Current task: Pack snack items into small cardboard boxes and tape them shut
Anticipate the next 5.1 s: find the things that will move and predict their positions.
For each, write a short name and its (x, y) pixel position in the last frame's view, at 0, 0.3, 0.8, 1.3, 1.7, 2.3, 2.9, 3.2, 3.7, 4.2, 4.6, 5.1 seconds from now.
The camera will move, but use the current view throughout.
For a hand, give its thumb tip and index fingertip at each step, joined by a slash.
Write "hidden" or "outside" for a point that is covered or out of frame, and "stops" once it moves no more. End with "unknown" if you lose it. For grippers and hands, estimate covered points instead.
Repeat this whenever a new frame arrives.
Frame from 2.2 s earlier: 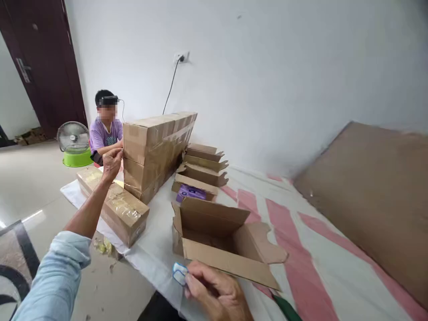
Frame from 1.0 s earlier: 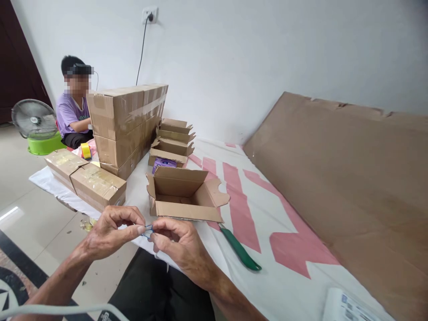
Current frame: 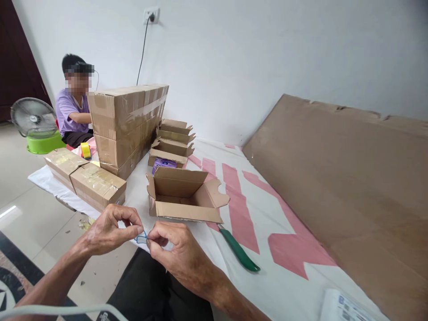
small blue-edged white sticker: (141, 239) (142, 222) (143, 220) (144, 220) (120, 191) hidden hidden hidden hidden hidden hidden hidden
small blue-edged white sticker: hidden hidden hidden (148, 229) (150, 229) (147, 228) (148, 227) (148, 226) (154, 212) (146, 212) (142, 210) (142, 217)
left hand: (144, 229)/(140, 237) (142, 217)/(136, 225) (143, 225)/(138, 225) (142, 221)/(138, 230) (121, 192)/(117, 197) (92, 143)/(90, 146) (93, 143)/(95, 146) (94, 144)/(96, 147) (108, 157)/(105, 162) (146, 209)/(140, 216) (144, 208)/(138, 213) (128, 221)/(140, 220)
right hand: (156, 241)/(153, 251) (155, 229)/(151, 246) (155, 224)/(152, 239) (159, 229)/(154, 242) (160, 229)/(156, 240) (157, 226)/(154, 237) (157, 225)/(155, 237) (157, 225)/(155, 237) (157, 211)/(156, 222) (149, 214)/(148, 222) (145, 211)/(143, 219) (145, 207)/(140, 225)

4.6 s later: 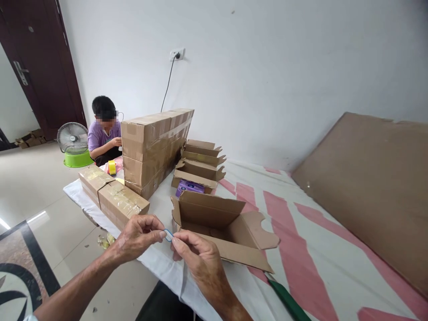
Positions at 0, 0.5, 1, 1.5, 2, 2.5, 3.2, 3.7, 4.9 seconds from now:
small blue-edged white sticker: (169, 235) (169, 244) (167, 238) (123, 182) hidden hidden hidden hidden hidden
small open cardboard box: (215, 232) (215, 232) (215, 232) (215, 232) (215, 232) (215, 232) (215, 232) (213, 222) (218, 264)
left hand: (172, 234)/(163, 238) (154, 245)/(168, 247) (169, 241)/(168, 243) (125, 180)/(124, 184) (124, 168)/(121, 167) (123, 170)/(123, 172) (123, 167)/(119, 168) (196, 228)/(191, 206) (178, 259)/(170, 254)
right hand: (172, 238)/(169, 246) (173, 233)/(166, 252) (170, 237)/(169, 248) (176, 239)/(171, 243) (186, 246)/(181, 252) (193, 247)/(187, 253) (253, 263)/(241, 262) (249, 231)/(241, 229) unknown

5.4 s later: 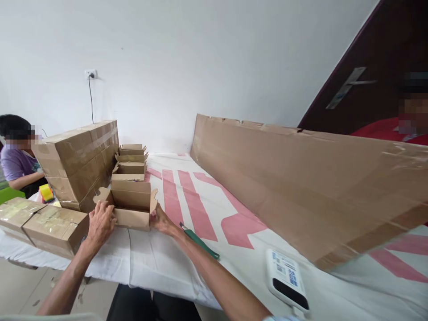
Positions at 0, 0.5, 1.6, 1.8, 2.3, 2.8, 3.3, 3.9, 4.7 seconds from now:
small open cardboard box: (130, 206) (124, 188) (126, 178) stops
small taped cardboard box: (57, 230) (57, 230) (57, 230) (57, 230) (61, 236) (126, 246) (126, 246) (137, 249) (135, 250)
green utility knife: (201, 243) hidden (190, 243) (193, 245) (193, 245) (193, 245) (193, 245) (187, 240) (196, 227)
left hand: (112, 219)/(115, 210) (131, 203)/(127, 206) (141, 200)/(140, 196) (130, 225)/(129, 208) (64, 246)/(85, 213) (144, 244)/(141, 219) (100, 235)/(104, 228) (117, 241)/(116, 238) (119, 245)/(122, 233)

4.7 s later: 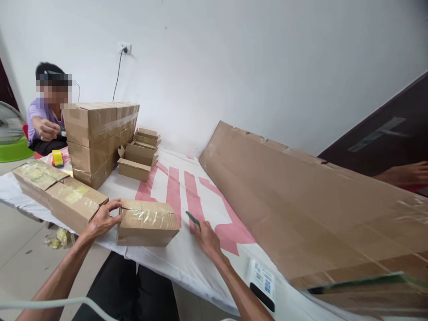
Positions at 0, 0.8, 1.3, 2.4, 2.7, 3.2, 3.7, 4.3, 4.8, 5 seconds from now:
green utility knife: (195, 220) (149, 203) hidden (209, 238) stops
white Super Meal snack packet: hidden hidden hidden hidden (146, 224) (146, 224) (146, 224) (141, 230) (139, 223) (153, 212)
left hand: (125, 217)/(128, 208) (126, 220)/(132, 210) (125, 216)/(130, 208) (128, 220)/(133, 206) (128, 224)/(130, 196) (131, 229)/(128, 193) (122, 206)/(122, 190) (119, 218)/(120, 197) (131, 229)/(125, 197) (130, 226)/(121, 194)
right hand: (196, 222)/(192, 224) (152, 202)/(153, 210) unknown

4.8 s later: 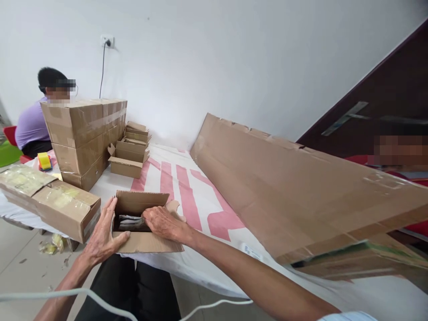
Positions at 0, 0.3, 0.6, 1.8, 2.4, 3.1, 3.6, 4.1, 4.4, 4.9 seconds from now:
white Super Meal snack packet: (132, 222) (146, 210) (160, 188) (139, 185) (138, 192) (140, 183) stops
left hand: (125, 230)/(117, 198) (123, 226)/(113, 195) (127, 226)/(129, 214) (130, 198)/(115, 171) (127, 187)/(123, 186) (127, 188)/(124, 187) (126, 185)/(124, 186) stops
right hand: (147, 217)/(147, 224) (158, 201)/(156, 209) (177, 182)/(176, 191) unknown

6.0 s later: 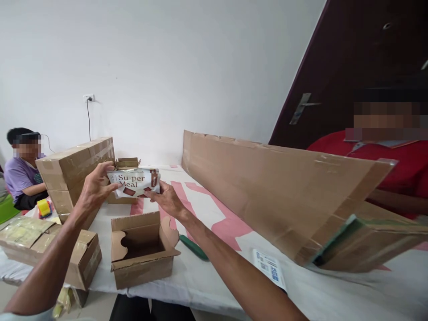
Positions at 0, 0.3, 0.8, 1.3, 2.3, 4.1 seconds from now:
small taped cardboard box: (143, 252) (143, 252) (143, 252) (143, 252) (138, 246) (123, 195)
white Super Meal snack packet: (134, 183) (139, 184) (131, 193) (126, 198) (129, 195) hidden
left hand: (123, 185)/(118, 168) (124, 180)/(125, 180) unknown
right hand: (143, 192)/(144, 187) (143, 191)/(143, 183) (187, 234)/(184, 230) (191, 248)/(188, 240) stops

